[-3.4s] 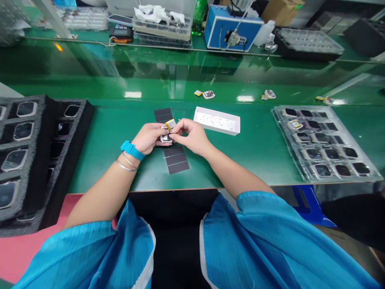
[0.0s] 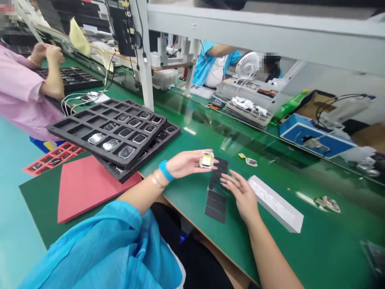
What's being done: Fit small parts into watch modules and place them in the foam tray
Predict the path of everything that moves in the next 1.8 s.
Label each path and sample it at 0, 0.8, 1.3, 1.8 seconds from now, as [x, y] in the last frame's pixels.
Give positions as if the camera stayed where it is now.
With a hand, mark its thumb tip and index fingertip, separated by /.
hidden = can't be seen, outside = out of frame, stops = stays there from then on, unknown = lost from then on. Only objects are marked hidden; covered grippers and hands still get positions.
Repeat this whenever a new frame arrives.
white watch module with yellow-edged battery: [206, 161] hidden hidden [137, 107]
white watch module with yellow-edged battery: [251, 162] [251, 162] [243, 155] [269, 159]
right hand: [230, 180]/[230, 170] [263, 150]/[264, 151] [245, 149]/[249, 151] [261, 159]/[266, 154]

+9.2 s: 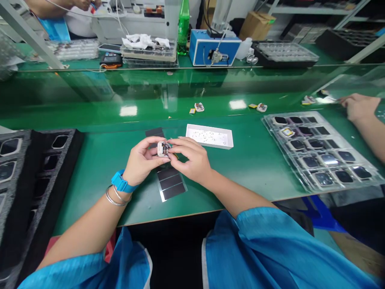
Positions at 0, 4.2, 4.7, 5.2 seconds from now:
white watch module with yellow-edged battery: [163, 149] hidden hidden [182, 191]

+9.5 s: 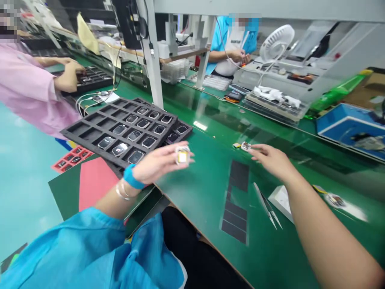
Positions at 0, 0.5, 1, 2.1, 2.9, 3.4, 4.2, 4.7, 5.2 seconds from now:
white watch module with yellow-edged battery: [182, 156] [119, 115] hidden hidden hidden hidden hidden hidden hidden
white watch module with yellow-edged battery: [245, 147] [239, 145] [267, 174] [259, 187] [262, 188] [262, 192] [260, 186] [266, 204] [245, 180]
left hand: [183, 155]/[189, 145] [130, 110]/[121, 112] [234, 177]/[233, 158] [266, 205]/[266, 181] [267, 194]/[266, 178] [269, 204]/[267, 184] [266, 192]/[261, 176] [267, 207]/[266, 193] [250, 182]/[250, 179]
right hand: [246, 153]/[248, 150] [238, 144]/[240, 144] [268, 166]/[272, 161] [259, 196]/[257, 195] [305, 210]/[303, 209] [269, 198]/[266, 198] [285, 204]/[279, 193] [285, 203]/[279, 192] [260, 187]/[257, 183]

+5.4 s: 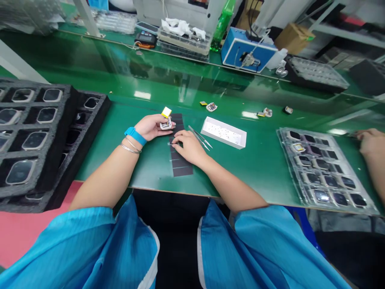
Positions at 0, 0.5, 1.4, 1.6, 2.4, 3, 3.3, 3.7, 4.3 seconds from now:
white watch module with yellow-edged battery: [165, 123] [168, 128] [179, 137] [179, 137] [182, 137] [182, 133] [181, 130] [49, 147] outside
white watch module with yellow-edged battery: [211, 107] [211, 107] [211, 107] [211, 107] [211, 107] [211, 107] [211, 107] [211, 107] [195, 95]
left hand: [169, 121]/[170, 119] [172, 126]/[173, 125] [184, 135]/[183, 133] [184, 135]/[183, 133] [186, 139]/[187, 132] [188, 135]/[189, 127] [189, 135]/[188, 128] [30, 145]/[63, 122] outside
right hand: [174, 144]/[173, 145] [172, 145]/[173, 148] [182, 138]/[188, 135] [181, 138]/[187, 136] [187, 130]/[186, 132] [182, 139]/[184, 123] [178, 139]/[182, 124] unknown

